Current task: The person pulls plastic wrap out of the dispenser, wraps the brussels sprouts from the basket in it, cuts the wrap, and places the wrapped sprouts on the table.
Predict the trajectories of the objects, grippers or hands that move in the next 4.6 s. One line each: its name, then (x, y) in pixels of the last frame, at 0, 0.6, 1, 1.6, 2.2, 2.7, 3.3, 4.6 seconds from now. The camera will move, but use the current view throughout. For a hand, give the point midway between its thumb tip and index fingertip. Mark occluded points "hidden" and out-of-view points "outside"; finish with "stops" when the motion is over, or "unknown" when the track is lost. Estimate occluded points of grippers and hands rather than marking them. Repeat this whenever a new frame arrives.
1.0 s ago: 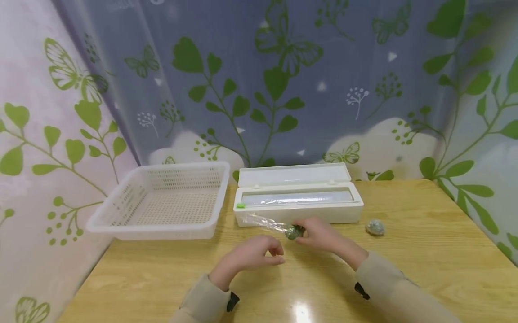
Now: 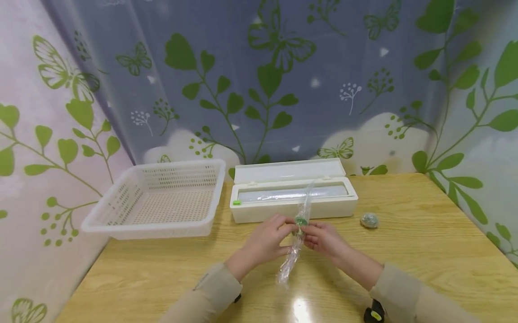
brussels sprout in plastic wrap: (300, 226) (298, 236) (297, 236) (293, 254) (291, 257) (292, 257) (294, 257) (292, 251)
left hand: (295, 233) (290, 242) (290, 246) (287, 247) (289, 249) (288, 247) (291, 247) (290, 242)
right hand: (297, 225) (298, 237) (299, 237) (298, 259) (289, 250) (289, 249) (293, 249) (291, 240)

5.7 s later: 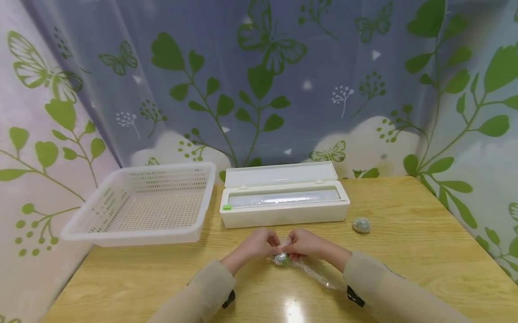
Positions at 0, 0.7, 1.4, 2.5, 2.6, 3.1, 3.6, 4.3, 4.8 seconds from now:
brussels sprout in plastic wrap: (281, 258) (281, 262) (281, 243) (282, 241) (281, 242) (280, 244) (282, 240) (282, 253) (282, 253)
left hand: (279, 245) (280, 252) (281, 237) (278, 234) (278, 238) (277, 244) (277, 236) (280, 253) (281, 255)
right hand: (284, 246) (286, 252) (281, 240) (284, 231) (282, 230) (281, 241) (282, 240) (282, 253) (284, 252)

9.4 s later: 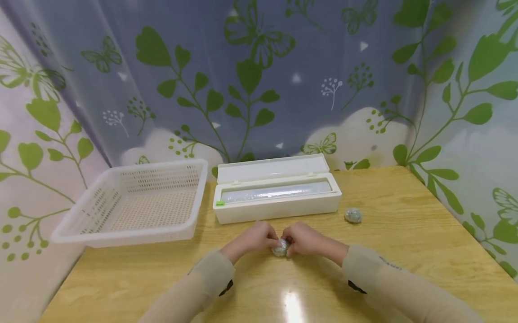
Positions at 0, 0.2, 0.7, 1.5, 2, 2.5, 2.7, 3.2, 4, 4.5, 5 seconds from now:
brussels sprout in plastic wrap: (279, 248) (280, 247) (280, 246) (280, 248) (281, 247) (280, 247) (279, 247) (278, 245) (297, 239) (323, 233) (348, 230)
left hand: (278, 242) (279, 243) (278, 243) (275, 244) (274, 245) (274, 244) (273, 244) (277, 244) (265, 237) (259, 238) (257, 240)
right hand: (284, 247) (284, 247) (284, 246) (286, 246) (286, 249) (286, 247) (286, 247) (281, 245) (296, 236) (320, 229) (342, 228)

